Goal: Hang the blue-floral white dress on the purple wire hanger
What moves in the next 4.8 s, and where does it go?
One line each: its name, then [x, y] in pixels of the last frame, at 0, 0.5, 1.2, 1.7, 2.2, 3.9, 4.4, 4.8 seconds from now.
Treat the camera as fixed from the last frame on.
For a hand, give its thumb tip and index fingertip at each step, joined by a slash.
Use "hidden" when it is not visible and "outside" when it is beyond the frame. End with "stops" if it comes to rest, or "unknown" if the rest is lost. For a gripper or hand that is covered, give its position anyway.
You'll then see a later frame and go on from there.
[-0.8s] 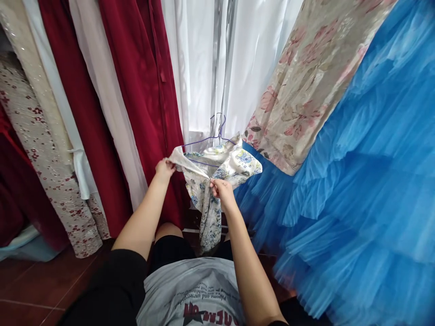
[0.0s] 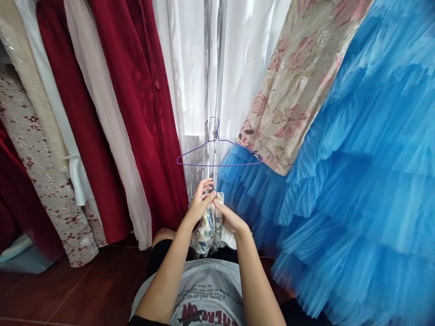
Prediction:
blue-floral white dress: [211, 228] [207, 210] [204, 198] [215, 189] [206, 193] [198, 193] [203, 190] [203, 189]
purple wire hanger: [218, 150] [218, 150] [218, 150] [218, 150] [211, 145] [198, 149] stops
left hand: [216, 192]/[215, 182] [182, 197]/[173, 196] [196, 153]/[194, 150] [184, 150]/[179, 151] [182, 167]/[184, 168] unknown
right hand: [212, 200]/[205, 201] [235, 181]/[235, 182] [231, 174]/[227, 166] [252, 155]/[248, 160] [239, 160]/[235, 166] [209, 202]/[214, 207] [209, 208]/[208, 215] [210, 155]/[210, 158]

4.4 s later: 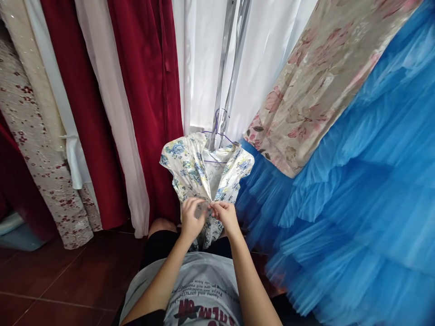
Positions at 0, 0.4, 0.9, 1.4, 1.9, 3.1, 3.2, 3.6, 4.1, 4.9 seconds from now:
blue-floral white dress: [206, 184] [207, 183] [208, 189] [202, 178] [223, 195] [231, 187] [231, 183] [212, 180] [208, 164] [213, 171]
purple wire hanger: [217, 145] [217, 145] [217, 145] [217, 145] [217, 145] [217, 145] [217, 145] [217, 145] [217, 145] [223, 107]
left hand: [201, 207]/[199, 201] [209, 212]/[209, 214] [213, 145]/[217, 145] [170, 128]/[171, 130] [206, 170]/[206, 174] [208, 183]/[198, 189] [211, 181]/[202, 187] [184, 168]/[181, 173] [178, 134]/[180, 134] [191, 135]/[194, 133]
right hand: [212, 203]/[210, 210] [218, 148]/[218, 152] [219, 147]/[217, 152] [213, 170]/[212, 173] [230, 187]/[231, 186] [263, 148]/[261, 148] [256, 143]/[255, 142] [235, 145]/[233, 146] [235, 142]/[235, 144] [238, 144]/[235, 143]

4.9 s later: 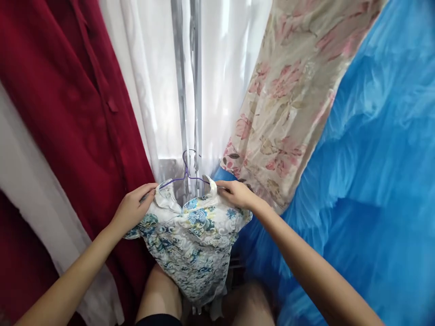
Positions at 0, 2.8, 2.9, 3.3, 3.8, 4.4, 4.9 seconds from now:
blue-floral white dress: [192, 240] hidden [191, 251] [197, 249] [187, 260] [198, 253] [190, 249]
purple wire hanger: [186, 184] [192, 194] stops

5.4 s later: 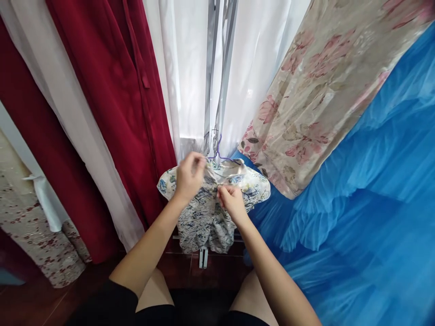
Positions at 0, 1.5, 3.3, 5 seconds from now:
blue-floral white dress: [211, 204] [235, 243] [211, 216] [193, 216]
purple wire hanger: [217, 161] [217, 161] [215, 161] [208, 166]
right hand: [219, 187]/[218, 199] [251, 220]/[257, 223] [275, 182]/[255, 181] [217, 236]/[215, 239]

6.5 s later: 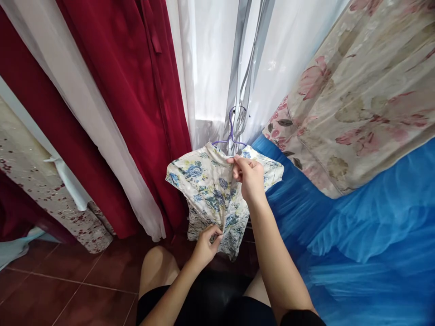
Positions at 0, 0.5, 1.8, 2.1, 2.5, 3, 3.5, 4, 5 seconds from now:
blue-floral white dress: [217, 195] [225, 194] [244, 233] [252, 264] [244, 249] [250, 214] [228, 205] [227, 196] [217, 222]
purple wire hanger: [230, 148] [230, 148] [230, 148] [230, 148] [230, 148] [230, 148] [230, 148] [230, 148] [202, 181]
left hand: [222, 236]/[222, 241] [231, 160]/[235, 164] [247, 214]/[249, 206] [250, 251]/[248, 254] [240, 241]/[237, 245] [227, 225]/[222, 230] [187, 191]/[182, 196] [193, 143]/[192, 140] [206, 156]/[195, 168]
right hand: [234, 157]/[227, 164] [231, 166]/[226, 175] [241, 236]/[245, 238] [266, 261]/[261, 254] [257, 255]/[248, 237] [280, 160]/[280, 162] [264, 161]/[259, 157] [262, 157]/[255, 161] [228, 248]/[221, 232]

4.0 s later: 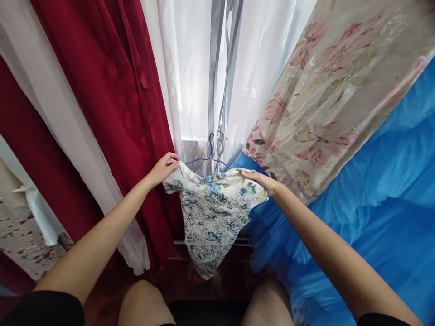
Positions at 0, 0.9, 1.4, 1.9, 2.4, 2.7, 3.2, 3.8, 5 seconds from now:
blue-floral white dress: [212, 213] [202, 239] [161, 267] [227, 224] [218, 222] [210, 224] [215, 224] [223, 208] [223, 207]
purple wire hanger: [211, 166] [187, 200] [183, 201] [245, 172] [224, 179] [229, 173] stops
left hand: [178, 164]/[178, 160] [191, 175]/[180, 188] [210, 174]/[209, 195] [184, 203]/[199, 204] [206, 256]/[203, 245] [212, 265]/[211, 251] [187, 253]/[177, 248] [226, 252]/[225, 257] [221, 178]/[221, 178]
right hand: [241, 174]/[235, 177] [212, 265]/[204, 249] [231, 208]/[229, 200] [287, 189]/[282, 192] [279, 186]/[273, 186] [247, 236]/[245, 243] [230, 243]/[234, 258] [233, 225]/[230, 235] [223, 186]/[224, 194]

